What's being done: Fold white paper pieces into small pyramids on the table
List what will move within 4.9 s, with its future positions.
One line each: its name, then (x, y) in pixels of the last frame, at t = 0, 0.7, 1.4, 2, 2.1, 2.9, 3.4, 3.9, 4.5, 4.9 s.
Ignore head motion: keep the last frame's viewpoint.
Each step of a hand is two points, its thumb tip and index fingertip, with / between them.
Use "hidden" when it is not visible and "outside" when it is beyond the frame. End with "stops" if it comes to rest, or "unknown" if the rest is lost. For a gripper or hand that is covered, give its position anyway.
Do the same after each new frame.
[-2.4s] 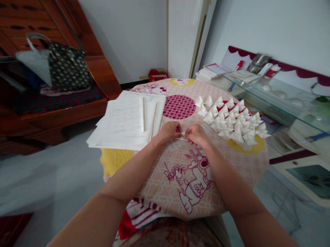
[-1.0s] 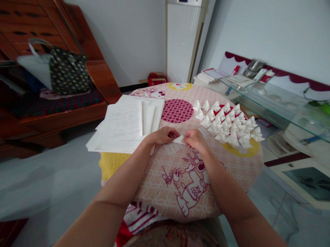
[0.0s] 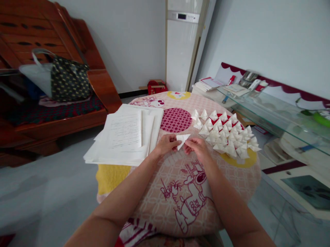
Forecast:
small folded white paper: (182, 140) (183, 141) (182, 140) (183, 140) (183, 141) (184, 140) (182, 141) (181, 144) (180, 148) (182, 144)
left hand: (183, 142)/(178, 144) (183, 137)/(179, 144) (182, 136)/(179, 142) (182, 136)/(179, 142) (182, 136)/(179, 142) (182, 135)/(180, 141) (182, 134)/(183, 140) (183, 139)/(179, 146) (183, 143)/(178, 150) (184, 141)/(183, 145)

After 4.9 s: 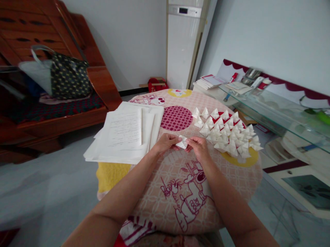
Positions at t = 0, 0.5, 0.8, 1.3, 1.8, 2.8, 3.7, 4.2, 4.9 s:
left hand: (185, 139)/(183, 143) (182, 138)/(178, 144) (185, 140)/(181, 144) (183, 135)/(177, 144) (183, 137)/(176, 143) (182, 136)/(178, 141) (183, 136)/(177, 142) (182, 139)/(176, 145) (182, 144)/(183, 144)
right hand: (186, 139)/(185, 144) (181, 143)/(183, 147) (180, 144)/(183, 150) (181, 145)/(183, 150) (179, 147)/(181, 152) (182, 143)/(186, 149) (183, 143)/(186, 149) (181, 145)/(184, 151) (185, 146)/(189, 151)

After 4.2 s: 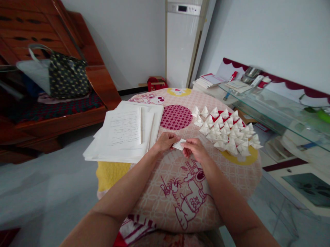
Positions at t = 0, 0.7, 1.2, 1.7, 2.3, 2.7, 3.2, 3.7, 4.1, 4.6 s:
left hand: (182, 138)/(176, 144) (181, 143)/(183, 143) (177, 146)/(181, 145) (178, 152)/(181, 148) (179, 148)/(180, 148) (178, 146)/(178, 148) (177, 144)/(174, 147) (175, 145)/(174, 148) (175, 146)/(177, 144) (179, 144)/(178, 143)
right hand: (180, 144)/(183, 150) (185, 145)/(189, 150) (186, 146)/(185, 148) (186, 152)/(183, 149) (186, 148)/(185, 152) (187, 146)/(185, 149) (185, 145)/(185, 148) (185, 145)/(185, 148) (185, 145)/(186, 147) (188, 143)/(186, 144)

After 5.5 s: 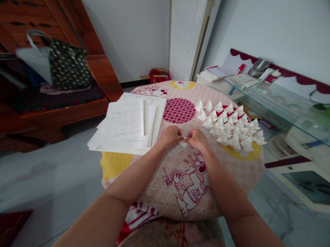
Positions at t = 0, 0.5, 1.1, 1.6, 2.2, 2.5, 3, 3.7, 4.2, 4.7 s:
small folded white paper: (184, 141) (183, 142) (183, 141) (184, 142) (187, 134) (186, 138) (187, 134) (186, 135) (184, 143) (185, 143)
left hand: (181, 138)/(179, 137) (180, 138)/(180, 138) (177, 141)/(180, 139) (182, 139)/(180, 139) (188, 133)/(182, 134) (185, 137)/(185, 135) (184, 134)/(183, 132) (180, 136)/(183, 135) (178, 145)/(181, 146) (180, 144)/(182, 146)
right hand: (185, 141)/(188, 139) (185, 140)/(188, 140) (185, 140)/(188, 140) (186, 141)/(188, 140) (184, 136)/(184, 137) (185, 140)/(185, 141) (187, 135)/(189, 139) (190, 135)/(189, 138) (187, 147)/(188, 150) (188, 146)/(188, 150)

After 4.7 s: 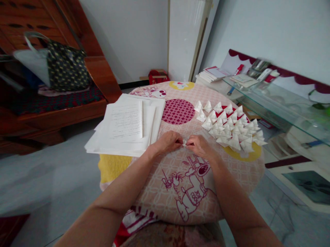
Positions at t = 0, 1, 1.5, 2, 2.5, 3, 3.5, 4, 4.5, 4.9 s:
left hand: (180, 145)/(181, 147) (180, 141)/(178, 143) (181, 141)/(178, 143) (181, 142)/(178, 142) (181, 141)/(181, 141) (181, 141)/(181, 142) (184, 138)/(180, 142) (184, 148)/(182, 150) stops
right hand: (187, 147)/(187, 151) (187, 143)/(188, 145) (187, 143)/(188, 144) (192, 145)/(191, 145) (186, 144)/(187, 144) (186, 144)/(186, 144) (186, 142)/(190, 145) stops

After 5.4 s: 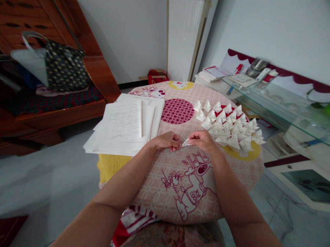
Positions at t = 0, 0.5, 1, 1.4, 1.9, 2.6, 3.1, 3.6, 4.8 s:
small folded white paper: (187, 143) (188, 141) (189, 139) (189, 138) (187, 133) (185, 134) (185, 132) (185, 133) (185, 139)
left hand: (182, 148)/(179, 149) (185, 141)/(181, 144) (185, 139)/(181, 141) (187, 139)/(180, 141) (187, 136)/(182, 142) (187, 134)/(181, 141) (187, 133)/(180, 140) (185, 131)/(181, 138) (182, 138)/(183, 138)
right hand: (188, 142)/(189, 143) (188, 139)/(189, 140) (188, 137)/(189, 138) (188, 137)/(189, 137) (188, 136)/(190, 140) (186, 137)/(189, 143) (185, 135)/(187, 140) (185, 138)/(185, 139) (188, 137)/(187, 139)

